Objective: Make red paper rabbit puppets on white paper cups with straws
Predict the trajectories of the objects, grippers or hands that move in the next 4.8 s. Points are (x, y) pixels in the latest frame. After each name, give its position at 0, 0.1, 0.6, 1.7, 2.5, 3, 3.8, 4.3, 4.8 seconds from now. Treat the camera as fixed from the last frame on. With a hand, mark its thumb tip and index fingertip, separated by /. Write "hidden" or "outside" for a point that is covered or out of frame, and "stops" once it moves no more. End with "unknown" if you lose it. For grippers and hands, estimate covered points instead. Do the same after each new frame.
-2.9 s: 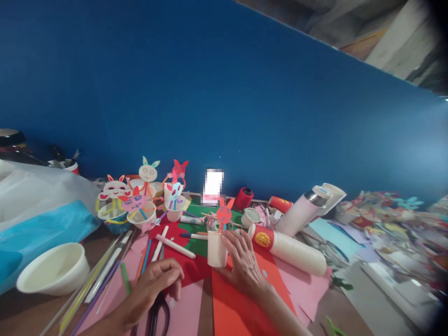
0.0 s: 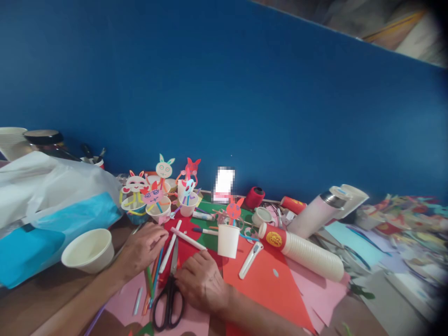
orange straw: (151, 283) (151, 283) (151, 283) (151, 283) (154, 273) (155, 267) (168, 262) (166, 260) (168, 254)
green straw: (150, 281) (150, 281) (150, 281) (150, 281) (129, 299) (110, 304) stops
left hand: (167, 239)/(170, 238) (169, 241)/(169, 242) (151, 228)/(153, 228) (156, 253)/(154, 260) (156, 255)/(148, 264) (167, 247)/(163, 252) (171, 253)/(168, 255) (168, 250)/(165, 256) (170, 255)/(169, 269)
right hand: (180, 280)/(180, 278) (178, 284)/(177, 281) (174, 294)/(175, 293) (169, 300)/(180, 294) (169, 299)/(179, 293) (169, 299)/(178, 292) (173, 288)/(179, 280) (176, 285)/(178, 282) (175, 285)/(177, 286)

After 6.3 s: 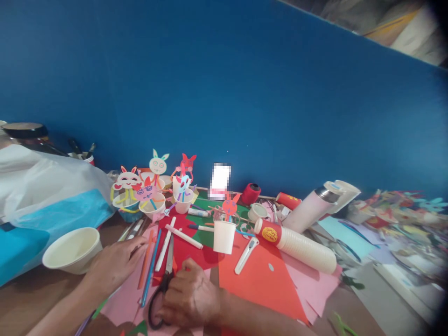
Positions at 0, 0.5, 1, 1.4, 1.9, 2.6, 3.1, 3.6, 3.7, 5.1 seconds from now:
white marker with pink tip: (184, 236) (184, 236) (184, 236) (184, 236) (178, 238) (174, 244) (179, 252) stops
white marker: (165, 245) (165, 245) (165, 245) (165, 245) (165, 245) (160, 248) (172, 242) (175, 254) stops
orange straw: (147, 259) (149, 244) stops
left hand: (146, 244)/(149, 244) (153, 247)/(153, 251) (164, 255)/(162, 254) (164, 258)/(154, 268) (159, 261)/(149, 271) (162, 260)/(151, 273) (165, 258)/(155, 273) (173, 277)/(164, 287) (173, 280)/(166, 287) (174, 269)/(170, 285)
right hand: (157, 319)/(169, 305) (154, 325)/(171, 305) (156, 321)/(171, 308) (156, 321)/(169, 308) (181, 260)/(174, 250) (188, 254)/(175, 244) (175, 255)/(173, 246) (176, 252)/(175, 245) (176, 252)/(175, 245) (177, 253)/(174, 256)

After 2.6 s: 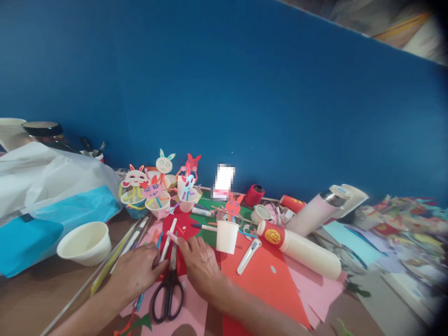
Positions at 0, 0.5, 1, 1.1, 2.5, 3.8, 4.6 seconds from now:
white marker with pink tip: (178, 242) (183, 249) (185, 251) (186, 251) (185, 251) (182, 254) (172, 281)
white marker: (167, 244) (178, 239) (179, 251) (180, 251) (180, 249) (179, 250) (166, 286)
left hand: (167, 257)/(155, 268) (170, 254)/(160, 268) (177, 273)/(168, 282) (177, 276)/(170, 282) (178, 265)/(174, 281) (179, 264)/(175, 285) (178, 256)/(177, 259)
right hand: (191, 252)/(179, 241) (180, 251)/(177, 243) (180, 249)/(180, 242) (181, 249)/(180, 242) (182, 249)/(178, 252) (181, 249)/(179, 252) (166, 288)/(163, 287)

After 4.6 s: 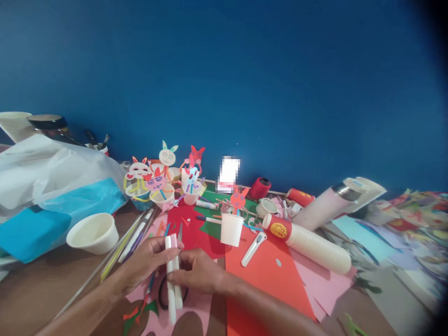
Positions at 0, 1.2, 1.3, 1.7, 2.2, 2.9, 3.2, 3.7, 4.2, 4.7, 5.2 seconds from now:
white marker with pink tip: (176, 271) (178, 242) (178, 241) (181, 233) (185, 230) (176, 238) (174, 237) (172, 237) (168, 240) (171, 239) (188, 228)
white marker: (170, 276) (174, 244) (174, 243) (179, 234) (184, 230) (172, 239) (170, 238) (166, 240) (164, 245) (165, 245) (185, 231)
left hand: (182, 248)/(181, 250) (175, 235)/(174, 240) (174, 235)/(174, 242) (179, 245)/(185, 238) (179, 253)/(182, 255) (182, 243)/(184, 243) (180, 243)/(183, 243) (178, 237)/(178, 247) (173, 236)/(170, 246) (176, 238)/(178, 247) (177, 239)/(182, 230)
right hand: (171, 278)/(169, 276) (180, 260)/(183, 253) (178, 262)/(182, 250) (189, 246)/(188, 235) (193, 243)/(194, 235) (182, 255)/(181, 239) (179, 261)/(180, 239) (179, 262)/(178, 241) (173, 270)/(176, 250) (181, 268)/(181, 256) (195, 246)/(195, 242)

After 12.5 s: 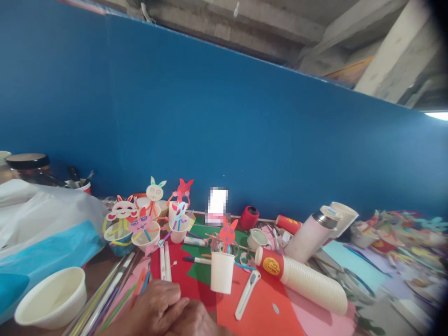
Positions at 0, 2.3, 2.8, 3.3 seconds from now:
cream paper bowl: (52, 299) (52, 299) (106, 293) (164, 287)
right hand: (173, 320)/(172, 328) outside outside (169, 321)/(189, 254)

